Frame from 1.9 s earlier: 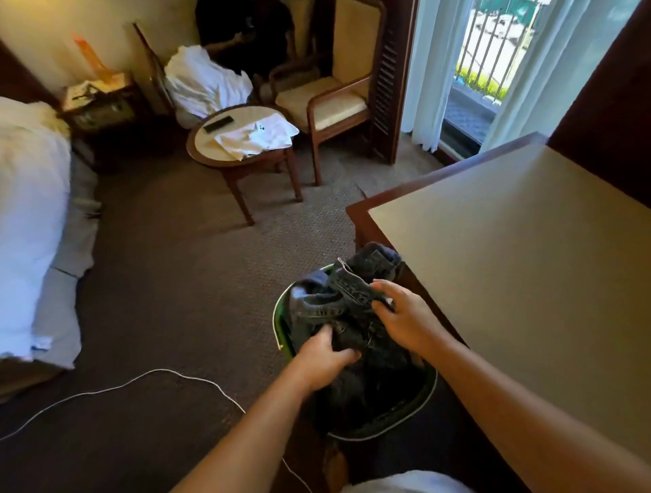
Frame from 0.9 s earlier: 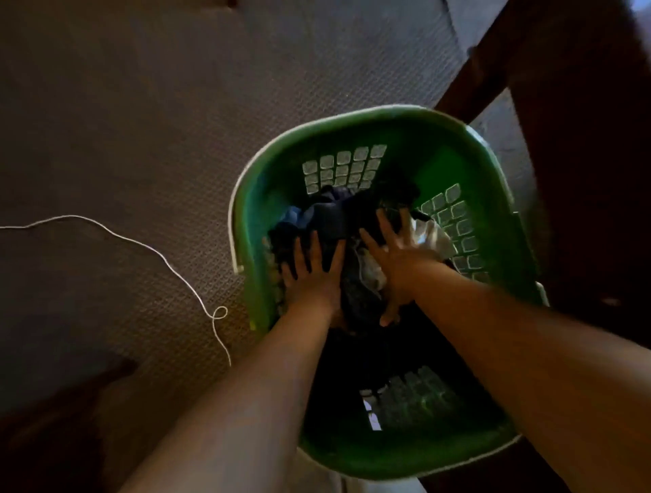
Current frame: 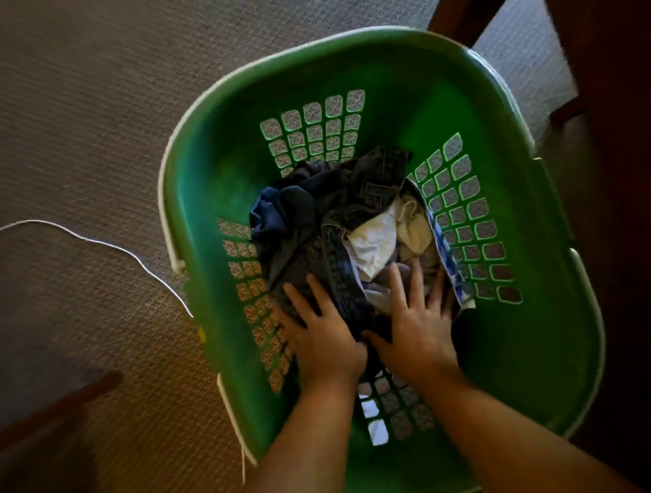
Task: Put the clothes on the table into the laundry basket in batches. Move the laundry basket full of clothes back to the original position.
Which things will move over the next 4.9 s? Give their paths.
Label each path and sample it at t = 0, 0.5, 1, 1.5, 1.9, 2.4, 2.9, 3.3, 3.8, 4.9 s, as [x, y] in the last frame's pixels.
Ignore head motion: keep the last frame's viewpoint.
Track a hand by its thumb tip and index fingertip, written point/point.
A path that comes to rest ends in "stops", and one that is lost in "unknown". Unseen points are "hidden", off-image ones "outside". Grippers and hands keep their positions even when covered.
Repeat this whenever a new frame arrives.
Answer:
dark blue jeans bundle: [351, 254] [342, 249] [366, 263] [366, 263] [366, 263] [366, 263] [359, 266] [357, 264] [353, 263] [345, 86]
left hand: [362, 332]/[307, 277] [354, 327]/[313, 281] [342, 345]/[311, 275] [371, 352]/[357, 255] [387, 309]/[413, 205] [359, 244]/[440, 181] [298, 271]/[384, 227] [312, 265]/[388, 222] [291, 280]/[320, 202] [325, 109]/[347, 20]
right hand: [361, 330]/[397, 261] [367, 322]/[373, 268] [385, 341]/[407, 281] [408, 371]/[448, 302] [438, 356]/[484, 283] [399, 302]/[479, 294] [302, 317]/[406, 283] [317, 308]/[407, 271] [313, 308]/[392, 326] [431, 434]/outside

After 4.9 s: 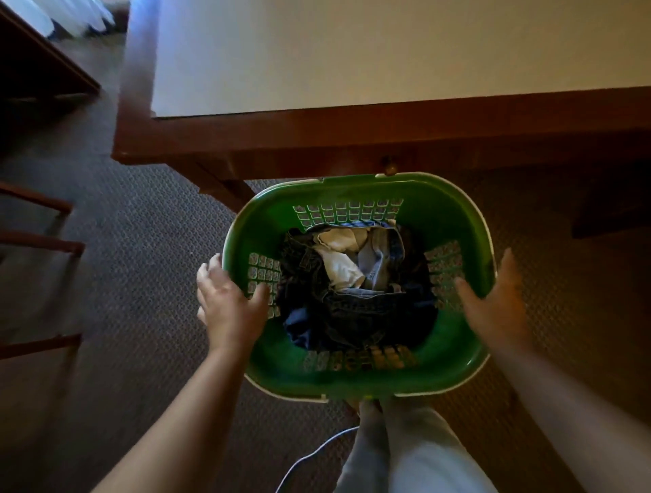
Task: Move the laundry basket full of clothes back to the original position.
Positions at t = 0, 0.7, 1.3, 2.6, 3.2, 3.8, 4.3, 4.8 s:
green plastic laundry basket: [357, 288] [361, 328] [254, 409] outside outside outside outside [1, 85]
left hand: [262, 286]/[220, 261] [238, 355]/[234, 349] outside outside outside outside outside outside
right hand: [456, 280]/[500, 252] [488, 285]/[496, 301] [356, 288]/[381, 299] [94, 252]/[115, 259] [54, 260]/[88, 274] [72, 212]/[93, 234] [2, 189]/[25, 223] outside/[9, 219]

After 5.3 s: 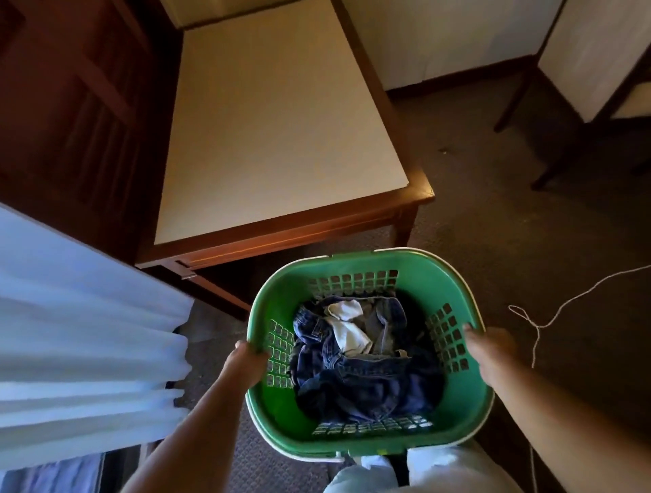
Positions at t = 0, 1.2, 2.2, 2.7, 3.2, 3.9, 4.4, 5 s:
green plastic laundry basket: [368, 354] [347, 305] [346, 304] [341, 307] [340, 310] [336, 314] [334, 302] [332, 299]
left hand: [266, 352]/[253, 355] [284, 326]/[271, 322] [302, 377]/[314, 366] [295, 379]/[303, 373] [340, 391]/[330, 360] [312, 386]/[325, 373] [318, 371]/[327, 360] [308, 363]/[318, 352]
right hand: [461, 325]/[468, 346] [412, 298]/[429, 281] [380, 364]/[364, 351] [372, 371]/[361, 361] [358, 389]/[351, 356] [376, 385]/[364, 371] [375, 361]/[361, 347] [372, 376]/[359, 358]

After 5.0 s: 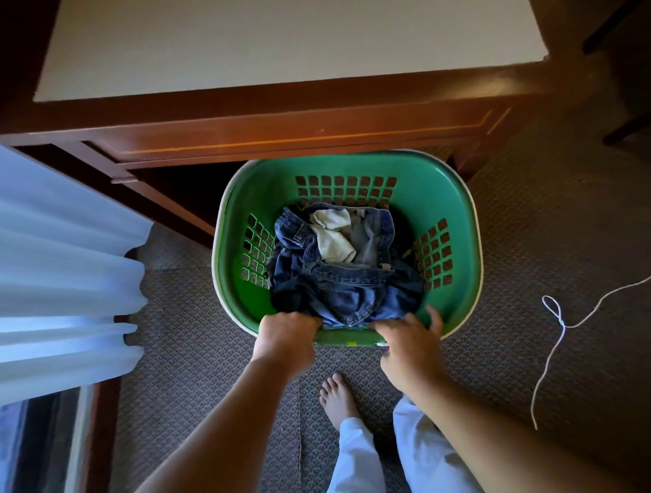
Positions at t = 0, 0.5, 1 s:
left hand: [301, 339]/[316, 322] [310, 349]/[322, 332] [311, 362]/[326, 341]

